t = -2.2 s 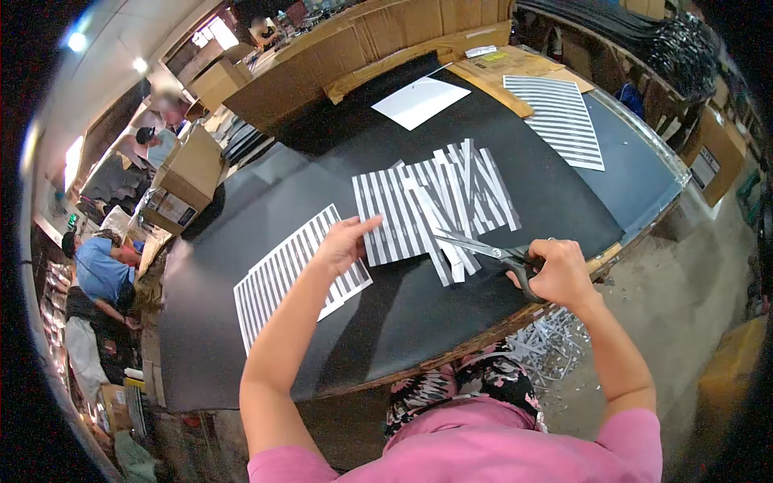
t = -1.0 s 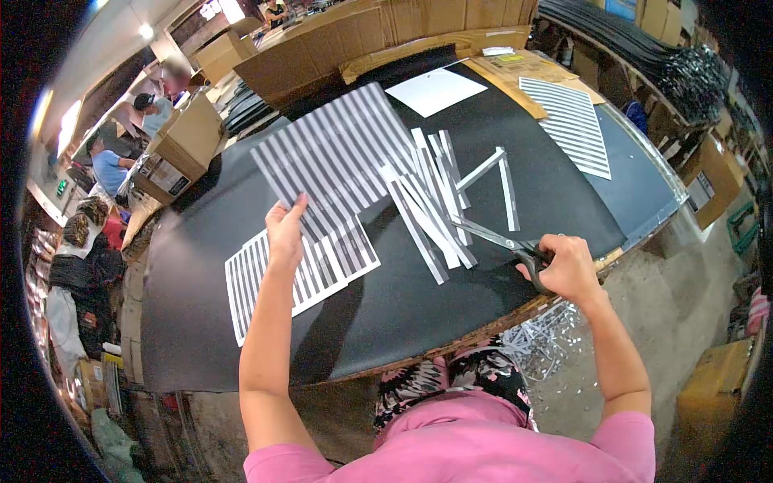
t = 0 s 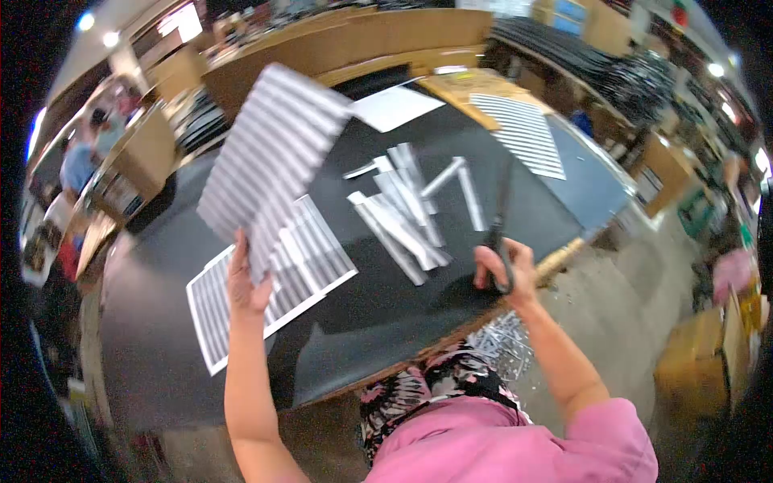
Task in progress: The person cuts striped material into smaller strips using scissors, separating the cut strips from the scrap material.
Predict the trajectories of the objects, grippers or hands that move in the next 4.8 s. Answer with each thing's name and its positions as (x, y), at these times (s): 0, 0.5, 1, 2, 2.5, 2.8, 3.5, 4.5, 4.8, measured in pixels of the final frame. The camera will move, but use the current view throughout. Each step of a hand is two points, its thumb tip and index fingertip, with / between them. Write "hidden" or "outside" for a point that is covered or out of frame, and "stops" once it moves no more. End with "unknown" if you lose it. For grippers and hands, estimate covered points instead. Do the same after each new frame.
black and white striped sheet: (268, 161) (296, 177) (317, 185) (307, 192) stops
large black-handled scissors: (496, 235) (501, 232) (498, 262) (441, 268) (436, 259) stops
left hand: (240, 239)/(247, 229) (267, 240)/(272, 230) (268, 246)/(275, 233) (254, 238)/(260, 233) stops
right hand: (476, 249)/(481, 259) (484, 252)/(486, 265) (475, 271)/(481, 270) (428, 301)/(441, 298) (425, 293)/(441, 294) stops

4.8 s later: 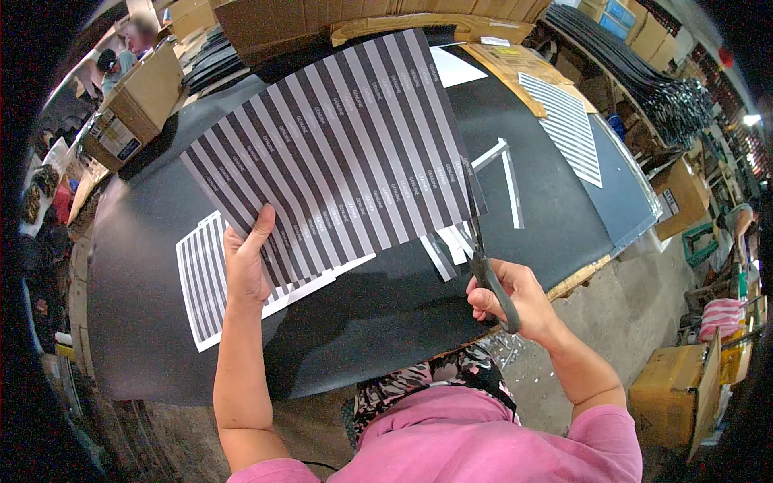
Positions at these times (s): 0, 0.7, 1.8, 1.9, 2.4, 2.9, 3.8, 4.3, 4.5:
black and white striped sheet: (341, 157) (340, 156) (340, 159) (340, 159) (361, 177) (362, 175) (365, 180) (367, 193) (370, 188)
large black-handled scissors: (481, 257) (483, 256) (486, 257) (486, 257) (490, 237) (491, 235) (493, 242) (488, 232) (491, 226)
left hand: (268, 207)/(276, 204) (270, 208)/(277, 204) (273, 210)/(278, 203) (274, 211)/(280, 204) (289, 217)/(294, 210) (291, 216)/(298, 211) (296, 217)/(303, 212) (304, 222)/(304, 213) (305, 223)/(308, 215)
right hand: (465, 296)/(474, 294) (463, 296)/(477, 294) (463, 288)/(485, 299) (464, 287)/(485, 299) (468, 269)/(477, 280) (469, 263)/(479, 277) (470, 260)/(482, 279) (471, 262)/(480, 272) (474, 261)/(481, 270)

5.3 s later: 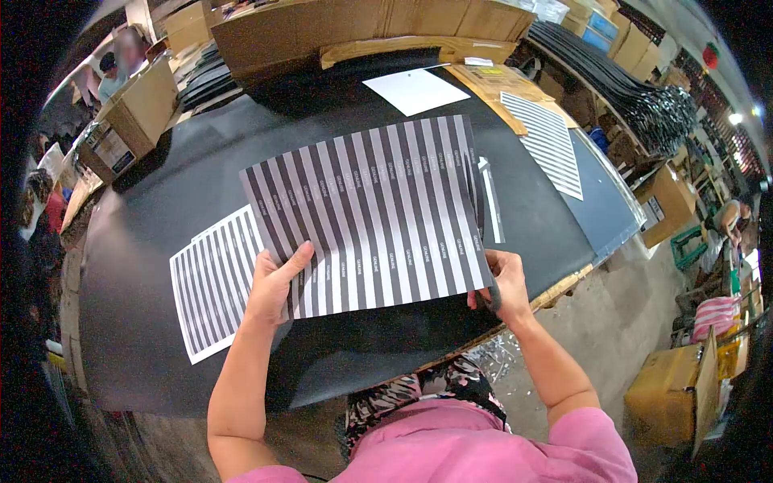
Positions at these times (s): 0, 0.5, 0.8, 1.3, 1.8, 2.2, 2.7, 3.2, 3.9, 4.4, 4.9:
black and white striped sheet: (372, 219) (370, 216) (369, 216) (368, 215) (376, 226) (378, 225) (377, 225) (357, 209) (291, 174) (297, 177) (299, 178)
large black-handled scissors: (483, 238) (483, 237) (481, 236) (481, 234) (481, 209) (481, 192) (478, 191) (475, 220) (437, 258) stops
left hand: (307, 245)/(311, 239) (307, 243)/(312, 239) (307, 243)/(312, 241) (307, 243)/(313, 239) (313, 248)/(315, 242) (316, 250)/(318, 245) (315, 248)/(318, 244) (295, 238)/(298, 233) (240, 219)/(248, 216) (249, 221)/(255, 219) (250, 221)/(257, 219)
right hand: (464, 273)/(467, 276) (465, 267)/(468, 272) (464, 265)/(468, 271) (463, 260)/(467, 271) (463, 257)/(466, 262) (462, 238)/(465, 245) (460, 237)/(464, 243) (456, 236)/(457, 248) (418, 293)/(435, 296) stops

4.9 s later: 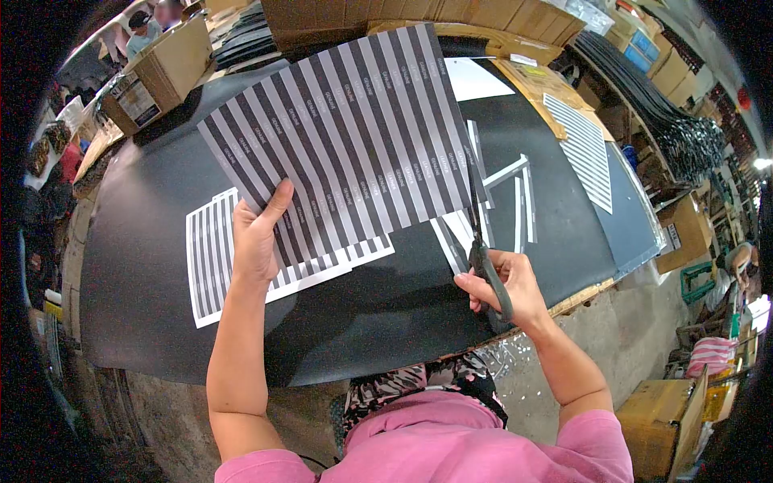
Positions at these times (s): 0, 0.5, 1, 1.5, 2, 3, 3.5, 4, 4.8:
black and white striped sheet: (347, 145) (347, 144) (346, 144) (346, 144) (348, 146) (378, 167) (380, 169) (379, 170) (400, 184)
large black-handled scissors: (479, 246) (480, 244) (480, 246) (482, 246) (482, 250) (491, 236) (491, 236) (491, 236) (503, 219)
left hand: (287, 183)/(294, 182) (288, 184)/(293, 183) (286, 184)/(293, 186) (287, 184)/(292, 182) (292, 185)/(295, 178) (320, 199)/(324, 195) (323, 200)/(326, 195) (324, 199)/(328, 198) (341, 212)/(342, 207)
right hand: (457, 278)/(468, 283) (460, 277)/(471, 282) (459, 278)/(471, 282) (459, 272)/(476, 287) (461, 270)/(478, 289) (473, 258)/(482, 275) (474, 255)/(483, 274) (474, 255)/(483, 275) (484, 249)/(487, 257)

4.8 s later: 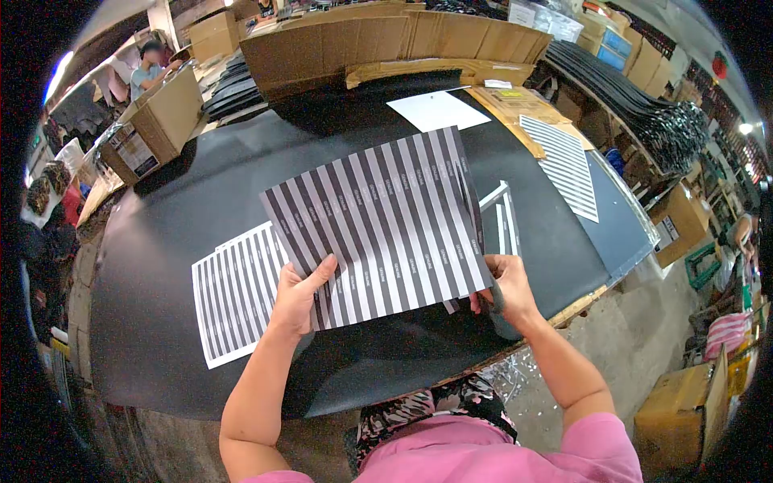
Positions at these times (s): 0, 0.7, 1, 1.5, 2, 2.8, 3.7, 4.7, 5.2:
black and white striped sheet: (382, 227) (381, 225) (381, 226) (384, 230) (385, 231) (384, 231) (325, 198) (329, 201) (331, 202)
large black-handled scissors: (482, 248) (483, 245) (482, 246) (479, 241) (476, 208) (476, 210) (462, 287) (459, 280) (460, 281)
left hand: (331, 258)/(332, 252) (331, 256)/(336, 254) (331, 256)/(336, 255) (334, 259)/(338, 257) (338, 261)/(340, 257) (336, 260)/(339, 255) (287, 238)/(293, 232) unknown
right hand: (467, 278)/(471, 284) (471, 278)/(477, 284) (470, 276)/(476, 284) (464, 273)/(467, 279) (459, 245)/(461, 248) (460, 244)/(461, 246) (445, 314)/(463, 319) (440, 310)/(457, 315) (444, 311)/(458, 312)

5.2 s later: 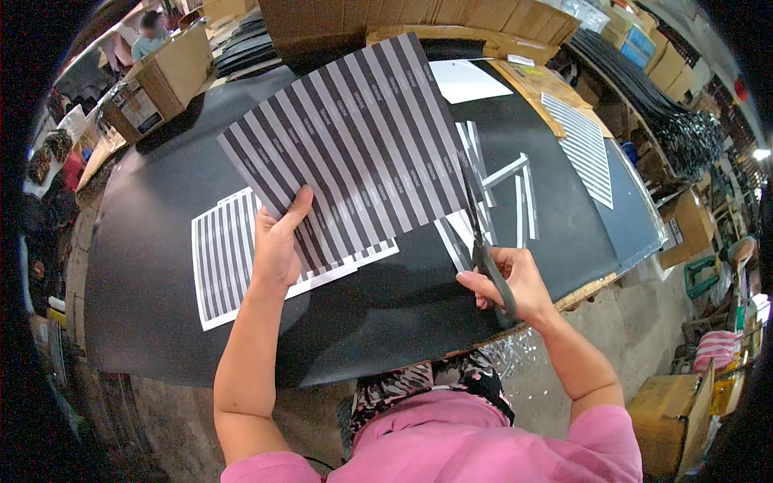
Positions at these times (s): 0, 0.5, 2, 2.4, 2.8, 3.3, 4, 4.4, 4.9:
black and white striped sheet: (350, 152) (346, 151) (348, 154) (368, 165) (373, 167) (372, 169) (374, 173) (375, 176) (389, 190)
large black-handled scissors: (481, 248) (479, 247) (481, 246) (481, 233) (484, 227) (483, 227) (485, 227) (481, 227) (489, 214)
left hand: (306, 190)/(311, 184) (305, 190)/(310, 187) (306, 190)/(310, 184) (321, 199)/(324, 191) (328, 201)/(332, 195) (328, 201)/(334, 197) (331, 203)/(335, 199) (335, 202)/(338, 198) (343, 211)/(348, 210)
right hand: (463, 278)/(475, 281) (459, 276)/(476, 283) (463, 268)/(481, 286) (463, 263)/(475, 277) (466, 251)/(477, 268) (467, 247)/(480, 268) (468, 248)/(479, 266) (466, 250)/(477, 265) (475, 251)/(474, 260)

